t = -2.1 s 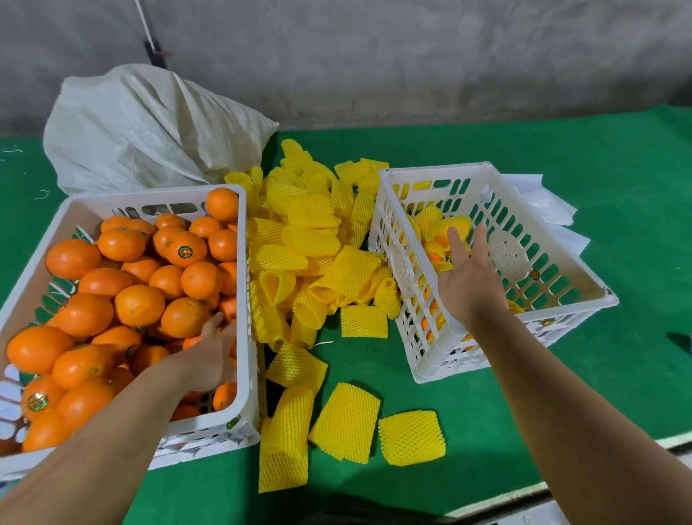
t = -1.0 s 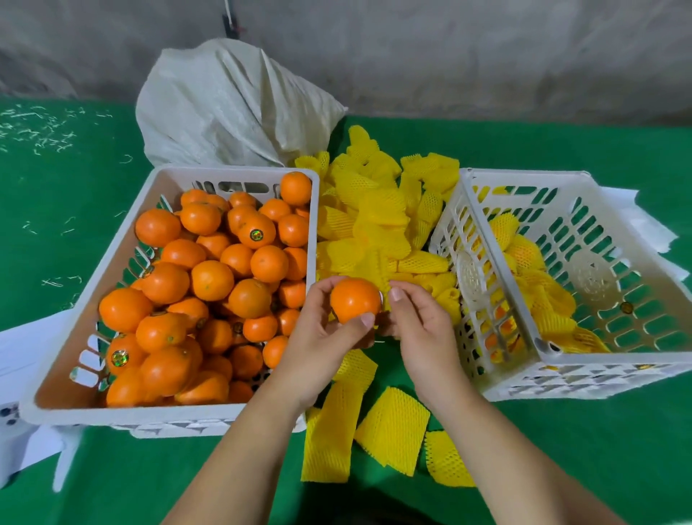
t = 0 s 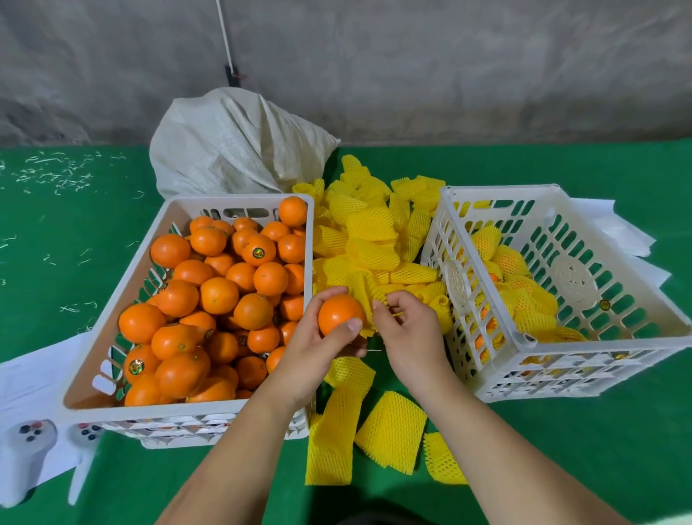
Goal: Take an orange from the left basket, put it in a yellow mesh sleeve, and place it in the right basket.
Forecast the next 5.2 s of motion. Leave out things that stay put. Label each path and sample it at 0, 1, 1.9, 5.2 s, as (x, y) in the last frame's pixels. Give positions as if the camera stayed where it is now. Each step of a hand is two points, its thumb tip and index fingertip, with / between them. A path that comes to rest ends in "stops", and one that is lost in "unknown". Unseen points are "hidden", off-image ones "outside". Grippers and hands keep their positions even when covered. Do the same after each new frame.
orange: (341, 315) (327, 307) (353, 309) (539, 269)
yellow mesh sleeve: (365, 292) (350, 293) (354, 296) (538, 263)
left hand: (363, 317)/(350, 289) (345, 324)/(313, 271) (364, 324)/(347, 284) (286, 374)/(292, 358)
right hand: (372, 299)/(375, 311) (366, 326)/(356, 309) (393, 320)/(380, 289) (337, 328)/(340, 308)

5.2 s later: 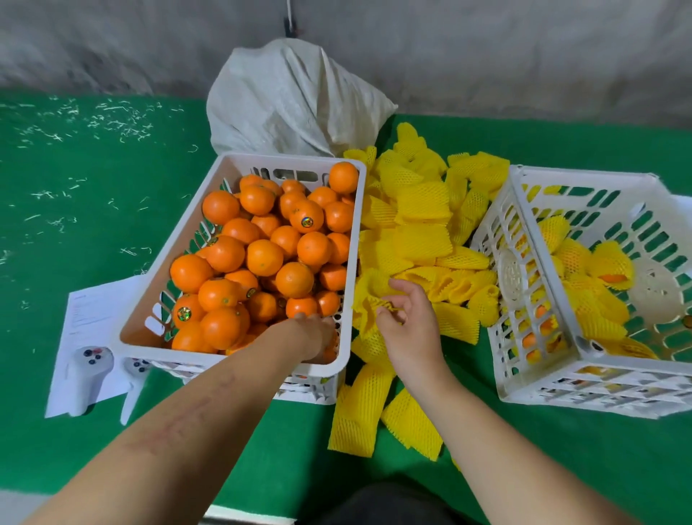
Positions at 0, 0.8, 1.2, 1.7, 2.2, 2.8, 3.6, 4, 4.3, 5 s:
orange: (327, 346) (370, 296) (345, 293) (354, 287) (357, 279) (451, 279) (580, 255) stops
yellow mesh sleeve: (375, 298) (388, 267) (367, 269) (362, 274) (362, 275) (455, 274) (585, 252) stops
orange: (315, 249) (315, 249) (315, 249) (315, 249) (315, 249) (315, 249) (315, 249) (315, 249) (317, 250) (393, 278)
left hand: (320, 342)/(327, 328) (378, 298)/(375, 283) (367, 294)/(355, 261) (367, 305)/(354, 272) (364, 305)/(346, 261) (380, 316)/(364, 268) (343, 261)/(345, 249) (339, 276)/(325, 231) (312, 262)/(312, 226) (381, 272)/(391, 280)
right hand: (379, 305)/(385, 285) (404, 280)/(404, 271) (379, 318)/(376, 301) (381, 324)/(378, 297) (384, 324)/(376, 296) (435, 283)/(475, 253) (460, 271)/(477, 230) (407, 269)/(414, 248) (421, 262)/(442, 241) (417, 272)/(424, 283)

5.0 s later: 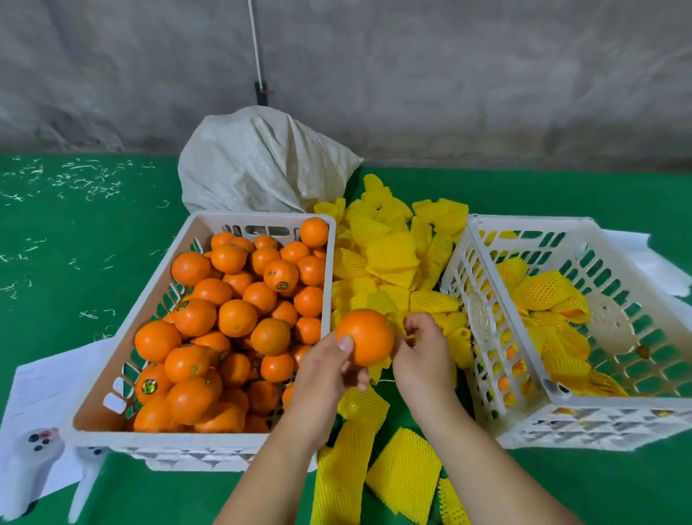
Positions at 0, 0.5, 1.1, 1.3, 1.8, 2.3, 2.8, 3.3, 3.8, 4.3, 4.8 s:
orange: (365, 337) (373, 353) (335, 345) (353, 343) (358, 346) (371, 349) (356, 338) (365, 338) (380, 341) (546, 296) (615, 354)
yellow mesh sleeve: (385, 310) (393, 307) (359, 315) (368, 315) (375, 324) (371, 327) (358, 324) (365, 330) (380, 336) (542, 292) (614, 346)
left hand: (352, 332)/(365, 336) (366, 350)/(378, 343) (360, 342)/(338, 314) (366, 359)/(339, 304) (374, 344)/(360, 331) (388, 364)/(355, 310) (366, 346)/(342, 312) (365, 355)/(343, 311) (383, 376)/(350, 306) (370, 353)/(347, 310) (364, 353)/(369, 328)
right hand: (389, 325)/(397, 336) (390, 324)/(397, 320) (373, 355)/(366, 344) (374, 355)/(376, 333) (389, 355)/(381, 336) (402, 343)/(376, 314) (380, 362)/(366, 332) (401, 366)/(396, 324) (356, 347)/(395, 306) (508, 309)/(563, 268) (575, 359)/(599, 347)

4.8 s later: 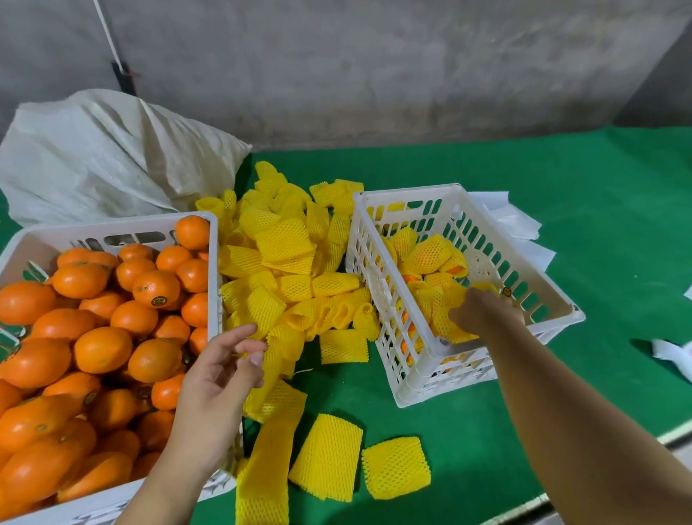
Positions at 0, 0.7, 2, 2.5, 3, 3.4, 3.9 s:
small orange with sticker: hidden (198, 420) (198, 420) (190, 400) (183, 382) (244, 386) (239, 385)
yellow mesh sleeve: (396, 468) (366, 462) (256, 338) (247, 330) (272, 334) (258, 331) (276, 330)
yellow mesh sleeve: (328, 457) (333, 458) (274, 419) stops
left hand: (252, 356)/(254, 328) (323, 494)/(343, 430) (211, 377)/(212, 360) unknown
right hand: (456, 310)/(474, 295) (344, 465)/(345, 389) (256, 298)/(270, 297) (257, 313)/(275, 298) (291, 331)/(287, 319) (269, 323)/(271, 315) (283, 328)/(303, 343)

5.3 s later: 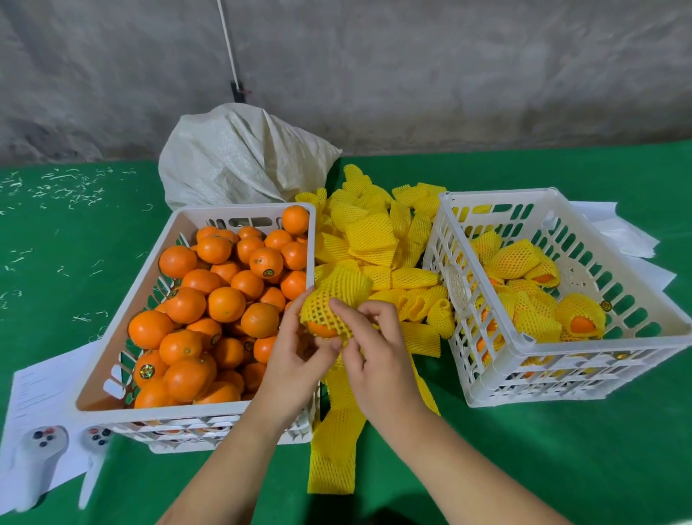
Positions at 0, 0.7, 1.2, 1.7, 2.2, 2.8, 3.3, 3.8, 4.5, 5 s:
small orange with sticker: (325, 315) (346, 323) (489, 258) (501, 277) stops
yellow mesh sleeve: (336, 300) (347, 314) (491, 251) (504, 277) stops
orange with sticker: (266, 263) (266, 263) (266, 263) (266, 263) (266, 263) (266, 263) (273, 273) (338, 307) (362, 352) (382, 346)
yellow mesh sleeve: (370, 232) (370, 232) (370, 232) (370, 232) (370, 232) (365, 231) (346, 283) (379, 275) (376, 312) (391, 300)
left hand: (337, 333)/(317, 292) (345, 338)/(325, 292) (336, 330)/(330, 303) (327, 316)/(324, 299) (333, 311)/(338, 302) (315, 302)/(317, 294) (277, 291)/(274, 256) (336, 302)/(343, 294) (361, 356)/(375, 346) (403, 353)/(375, 311)
right hand: (350, 335)/(335, 298) (320, 334)/(361, 289) (462, 270)/(528, 226) (446, 300)/(462, 260) (360, 339)/(366, 318) (340, 263)/(339, 242) (348, 288)/(355, 269) (361, 289)/(386, 275) (382, 328)/(383, 319) (421, 333)/(411, 323)

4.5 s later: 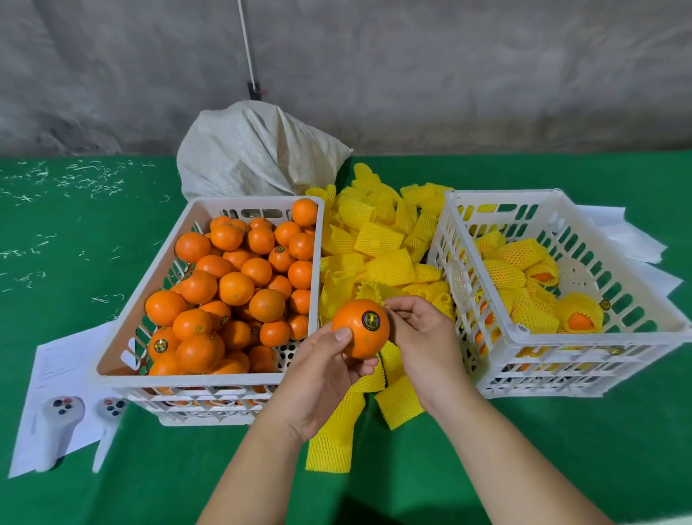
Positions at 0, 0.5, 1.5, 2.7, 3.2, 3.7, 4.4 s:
orange with sticker: (360, 328) (380, 324) (372, 323) (409, 300) (534, 313) (515, 303) hidden
yellow mesh sleeve: (376, 297) (390, 283) (369, 301) (407, 303) (529, 312) (512, 300) hidden
yellow mesh sleeve: (399, 403) (399, 403) (399, 403) (399, 403) (399, 403) (399, 403) (384, 380)
left hand: (358, 328)/(373, 326) (398, 331)/(375, 294) (385, 332)/(363, 319) (409, 323)/(359, 274) (321, 317)/(301, 297) (335, 308)/(321, 317) (287, 363)/(303, 322)
right hand: (381, 310)/(382, 301) (416, 314)/(407, 304) (409, 334)/(399, 303) (438, 306)/(431, 266) (524, 301)/(524, 304) (507, 291)/(501, 282) (389, 382)/(403, 351)

